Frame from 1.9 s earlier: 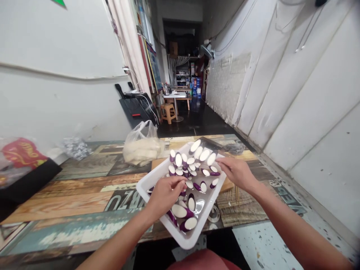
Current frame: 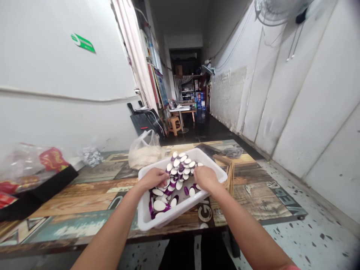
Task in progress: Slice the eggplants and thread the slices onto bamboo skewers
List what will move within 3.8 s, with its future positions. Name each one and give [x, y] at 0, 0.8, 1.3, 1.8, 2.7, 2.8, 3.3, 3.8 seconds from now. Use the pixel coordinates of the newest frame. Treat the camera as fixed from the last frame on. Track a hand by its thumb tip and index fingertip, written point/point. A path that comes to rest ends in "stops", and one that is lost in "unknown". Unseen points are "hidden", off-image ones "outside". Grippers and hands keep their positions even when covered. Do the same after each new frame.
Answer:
right hand: [194, 175]/[197, 176] [191, 175]/[193, 180] [208, 159]/[202, 163] [197, 167]/[199, 164] [194, 168]/[195, 166] [193, 168]/[194, 166] [192, 171]/[193, 172] [208, 152]/[207, 152]

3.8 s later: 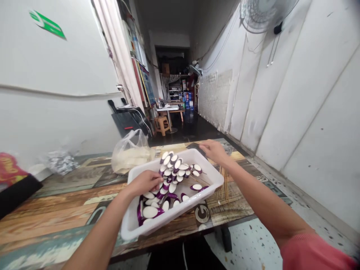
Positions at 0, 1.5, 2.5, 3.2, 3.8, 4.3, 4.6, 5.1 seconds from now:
bamboo skewer: hidden [235, 195] [196, 185] [194, 184] [192, 184] [194, 187] [197, 188] [211, 155]
small round eggplant slice: hidden hidden [179, 171] [178, 170] [178, 170] [185, 177] [184, 173] [217, 168]
left hand: [165, 180]/[159, 188] [183, 208]/[185, 209] [178, 171]/[179, 169] [179, 171]/[179, 170] [180, 171]/[180, 171] [187, 177]/[184, 178] [187, 176]/[182, 176] [202, 177]/[204, 177]
right hand: [202, 151]/[201, 151] [227, 174]/[227, 177] [210, 197]/[200, 191] [206, 196]/[197, 190] [201, 196]/[194, 191] [196, 192]/[189, 188] [205, 198]/[199, 195] [220, 177]/[215, 175]

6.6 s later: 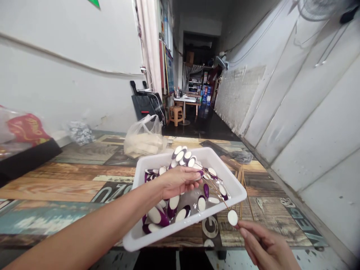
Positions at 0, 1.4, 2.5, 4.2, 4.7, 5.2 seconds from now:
small round eggplant slice: [233, 218] [228, 223] [226, 221] hidden hidden [228, 213]
medium oval eggplant slice: [197, 173] [195, 168] [197, 168] [204, 171] [208, 173] [212, 178]
left hand: [201, 175]/[202, 176] [194, 166]/[198, 166] [197, 168]/[198, 171] [203, 170]/[206, 169] [207, 173]/[208, 175] [214, 181]/[213, 184]
right hand: [240, 227]/[232, 224] [236, 235]/[225, 232] [233, 231]/[222, 231] unknown

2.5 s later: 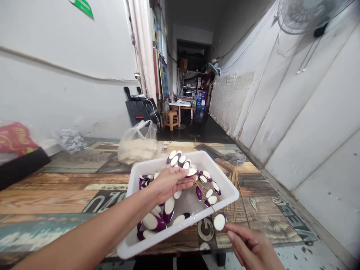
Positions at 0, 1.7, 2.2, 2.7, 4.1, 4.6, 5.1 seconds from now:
bamboo skewer: [210, 205] hidden hidden [216, 203] [223, 190] [224, 194] [221, 201]
small round eggplant slice: [219, 222] hidden hidden [221, 214] [231, 207] [230, 211] [229, 221]
medium oval eggplant slice: [191, 172] [198, 174] [201, 176] [205, 181] [226, 194] [226, 197] [223, 206]
long oval eggplant slice: hidden hidden hidden hidden hidden [190, 215] [201, 174]
left hand: [191, 171]/[192, 174] [197, 173]/[200, 172] [200, 176]/[202, 178] [207, 183]/[206, 186] unknown

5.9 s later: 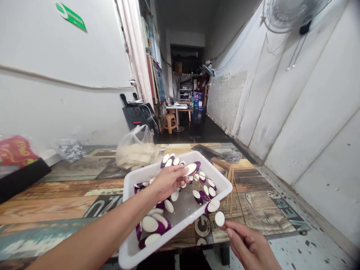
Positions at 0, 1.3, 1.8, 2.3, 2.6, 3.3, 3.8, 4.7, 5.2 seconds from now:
bamboo skewer: [209, 199] [210, 200] [208, 199] [207, 194] [206, 191] [214, 179] [210, 183] [209, 188] [209, 190]
small round eggplant slice: [220, 219] [222, 219] [218, 216] [216, 212] [214, 207] [223, 196] [218, 200] [218, 206] [219, 207]
medium oval eggplant slice: [213, 206] [214, 207] [210, 204] [209, 199] [209, 195] [218, 184] [213, 189] [213, 194] [214, 195]
long oval eggplant slice: [191, 169] [192, 172] [194, 173] [194, 173] [194, 173] [209, 173] [205, 177] [204, 183] [204, 184]
long oval eggplant slice: hidden hidden hidden hidden hidden hidden hidden [185, 192] [187, 204]
left hand: [190, 170]/[190, 171] [192, 174]/[194, 175] [194, 175]/[196, 176] [195, 176]/[198, 178] [195, 175]/[197, 178] [177, 201]/[184, 200] [172, 201]/[175, 196] [189, 182]/[191, 183] [189, 201]/[192, 202]
right hand: [225, 229]/[217, 231] [226, 229]/[217, 234] [222, 227]/[213, 229] [219, 220]/[208, 223] [218, 218]/[210, 216] [224, 209]/[218, 202] [222, 215]/[218, 207] [224, 218]/[218, 211] [225, 220]/[218, 215]

